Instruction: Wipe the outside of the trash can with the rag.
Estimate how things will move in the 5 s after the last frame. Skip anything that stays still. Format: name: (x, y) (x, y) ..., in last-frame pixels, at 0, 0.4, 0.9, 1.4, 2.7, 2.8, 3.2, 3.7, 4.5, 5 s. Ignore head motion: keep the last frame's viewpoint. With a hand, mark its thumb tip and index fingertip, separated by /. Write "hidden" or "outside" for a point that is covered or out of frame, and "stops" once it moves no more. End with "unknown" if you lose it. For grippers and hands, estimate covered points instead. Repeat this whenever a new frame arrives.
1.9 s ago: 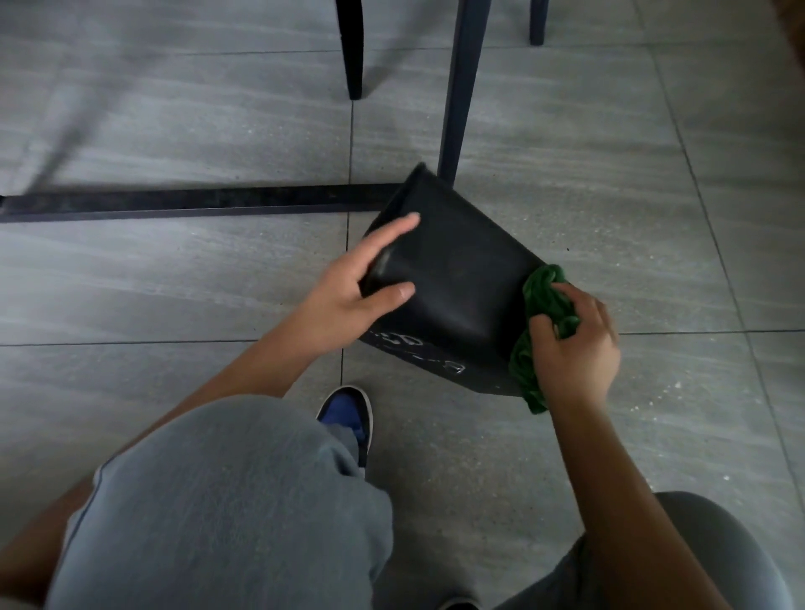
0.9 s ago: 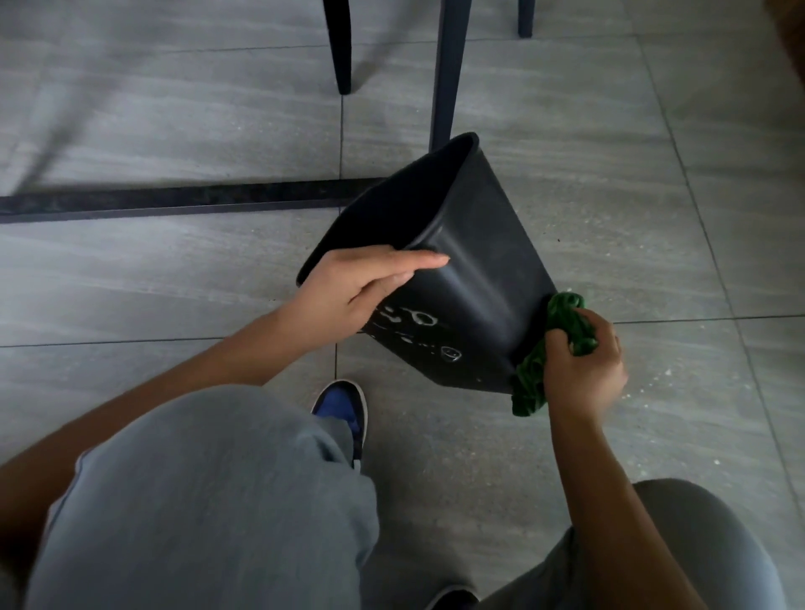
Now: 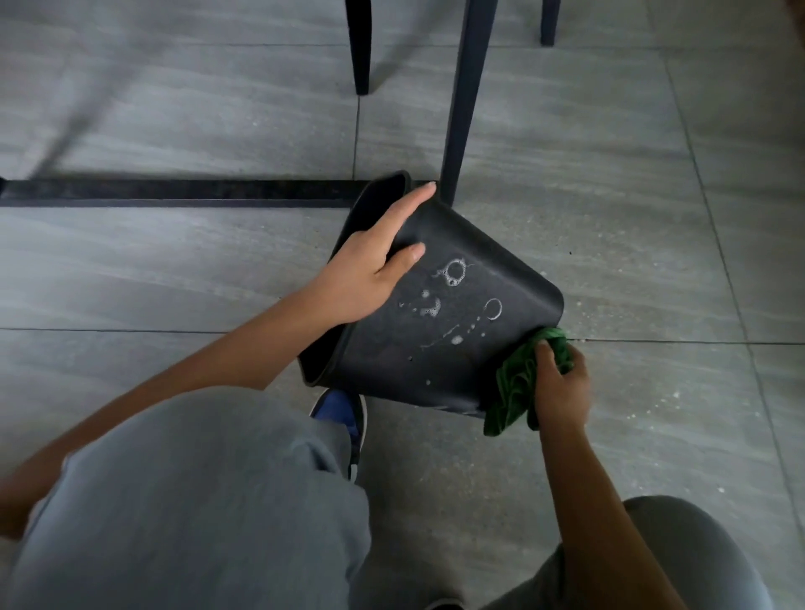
black plastic trash can: (434, 306) (428, 306) (444, 297) (425, 307) (410, 304) (412, 301) (448, 308) (430, 308) (415, 301) (411, 307)
green rag: (522, 377) (521, 379) (507, 384) (514, 337) (441, 250) (424, 239) (414, 254) (565, 312) (518, 266) (520, 286)
left hand: (421, 248)/(432, 185) (409, 226)/(413, 171) (399, 269)/(402, 210) (362, 294)/(366, 249) (384, 291)/(386, 240) (380, 294)/(381, 245) (375, 295)/(373, 248) (362, 285)/(360, 245) (372, 288)/(374, 244) (364, 297)/(365, 255)
right hand: (546, 344)/(559, 346) (537, 345)/(571, 332) (509, 346)/(545, 328) (536, 306)/(558, 292) (425, 274)/(446, 241) (406, 266)/(418, 238) (398, 288)/(404, 255) (563, 312)/(580, 290) (486, 282)/(504, 261) (494, 306)/(510, 283)

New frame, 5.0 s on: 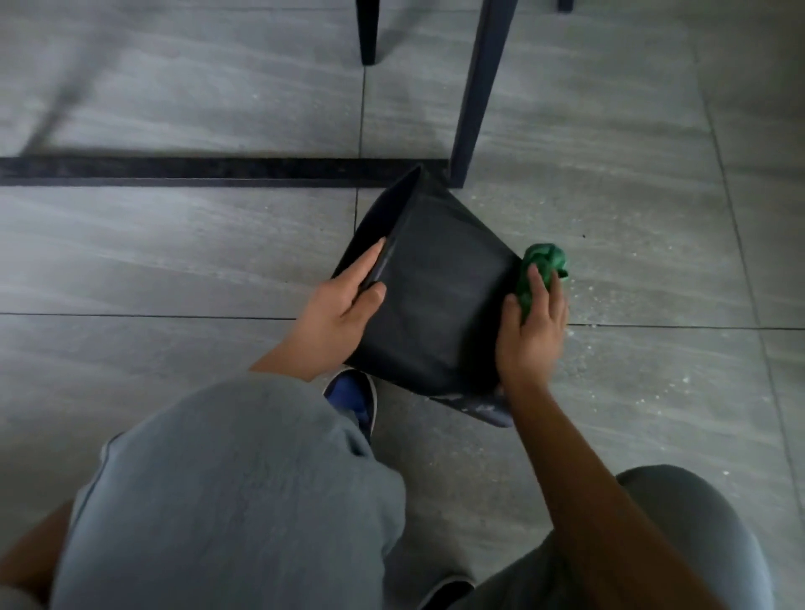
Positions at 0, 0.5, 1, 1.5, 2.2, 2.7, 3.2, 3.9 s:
black plastic trash can: (428, 296) (447, 301) (433, 296) (435, 292) (446, 287) (456, 283) (447, 277) (433, 286)
green rag: (538, 273) (450, 257) (463, 253) (503, 271) (553, 297) (544, 309) (545, 321) (544, 321)
left hand: (379, 286)/(380, 241) (381, 288)/(381, 241) (373, 290)/(370, 244) (360, 289)/(361, 249) (370, 282)/(367, 238) (405, 293)/(400, 208) (412, 348)/(444, 289) (409, 390)/(410, 300)
right hand: (511, 294)/(527, 270) (421, 306)/(431, 260) (441, 302)/(443, 262) (474, 310)/(483, 275) (512, 318)/(522, 295) (569, 301)/(584, 278) (545, 330)/(572, 311) (534, 340)/(566, 319)

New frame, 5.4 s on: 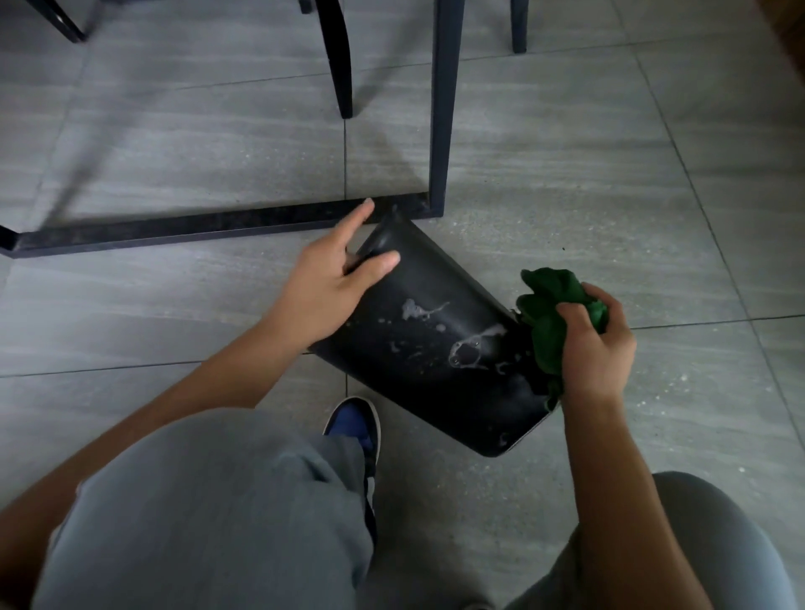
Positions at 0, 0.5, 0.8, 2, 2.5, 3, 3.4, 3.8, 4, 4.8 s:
black plastic trash can: (434, 333) (439, 336) (438, 345) (429, 358) (446, 348) (454, 344) (430, 335) (421, 332) (420, 331) (430, 332)
green rag: (553, 318) (554, 315) (577, 341) (512, 327) (413, 288) (385, 292) (543, 336) (508, 347) (507, 342) (532, 344)
left hand: (393, 257)/(371, 195) (370, 272)/(380, 235) (356, 276)/(368, 246) (349, 283)/(366, 276) (353, 280)/(373, 278) (337, 273)/(351, 303) (338, 271)/(348, 274) (334, 271)/(343, 274) (334, 271)/(344, 274) (340, 268)/(352, 272)
right hand: (567, 302)/(578, 283) (575, 307)/(585, 286) (618, 319)/(609, 299) (510, 323)/(515, 296) (408, 304)/(411, 270) (381, 320)/(381, 281) (541, 348)/(544, 305) (545, 323)/(533, 305) (534, 321)/(555, 292) (572, 322)/(590, 297)

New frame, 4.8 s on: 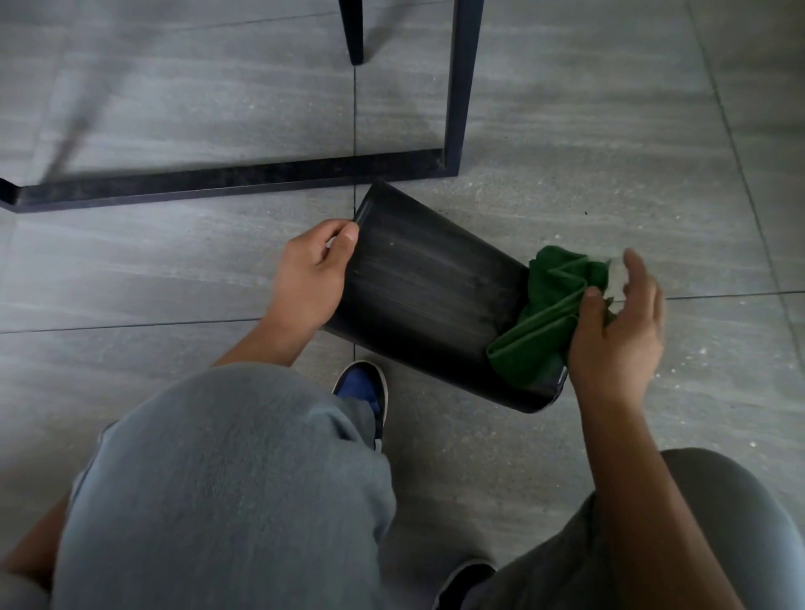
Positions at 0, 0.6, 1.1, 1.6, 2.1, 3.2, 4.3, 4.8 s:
black plastic trash can: (443, 297) (465, 300) (454, 290) (456, 292) (482, 293) (449, 284) (469, 283) (456, 286)
green rag: (550, 312) (401, 209) (516, 286) (490, 267) (423, 231) (520, 270) (442, 233) (544, 278)
left hand: (348, 225)/(361, 230) (351, 218)/(388, 224) (370, 224)/(392, 215) (362, 223)/(395, 224) (368, 226)/(391, 231) (356, 231)/(374, 222) stops
right hand: (595, 289)/(617, 263) (383, 231)/(387, 206) (513, 288)/(516, 258) (490, 272)/(489, 242) (418, 261)/(417, 227) (532, 277)/(527, 246) (449, 254)/(442, 222) (555, 277)/(549, 248)

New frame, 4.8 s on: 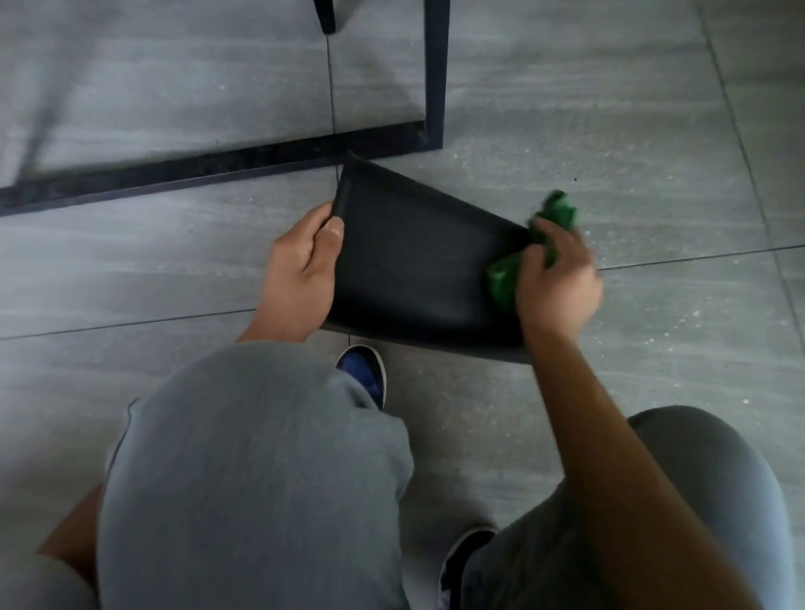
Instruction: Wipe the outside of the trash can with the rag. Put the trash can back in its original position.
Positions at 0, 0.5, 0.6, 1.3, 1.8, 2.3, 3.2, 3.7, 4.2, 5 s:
black plastic trash can: (440, 267) (442, 262) (451, 259) (440, 257) (432, 229) (431, 221) (444, 215) (402, 184) (404, 181) (402, 178)
green rag: (531, 252) (523, 269) (557, 275) (572, 331) (540, 229) (494, 208) (566, 244) (558, 212) (545, 211) (528, 231)
left hand: (337, 219)/(353, 207) (339, 216)/(348, 203) (347, 208)/(356, 195) (339, 198)/(351, 187) (424, 188)/(424, 104) (416, 204)/(423, 139) (326, 224)/(321, 176) (273, 180)/(268, 110) (287, 179)/(270, 115) (288, 174)/(264, 119)
right hand: (542, 250)/(535, 220) (526, 287)/(519, 255) (559, 289)/(551, 259) (588, 315)/(587, 291) (555, 148)/(569, 112) (463, 84)/(479, 68) (522, 134)/(542, 52) (529, 126)/(521, 51) (517, 130)/(516, 63) (511, 119)/(519, 69)

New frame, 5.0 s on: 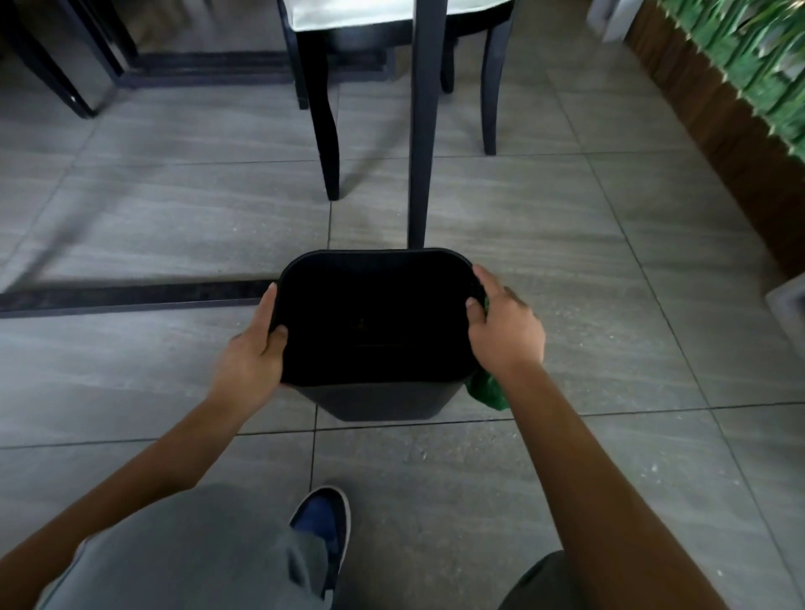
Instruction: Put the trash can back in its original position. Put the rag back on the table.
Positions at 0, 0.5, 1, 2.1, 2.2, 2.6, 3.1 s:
black plastic trash can: (380, 331) (375, 314) stops
green rag: (488, 387) (520, 348) (628, 205) hidden hidden hidden hidden
left hand: (280, 322)/(268, 278) (259, 308)/(214, 262) outside/(543, 224) unknown
right hand: (472, 296)/(477, 261) (542, 270)/(544, 252) outside/(745, 0) unknown

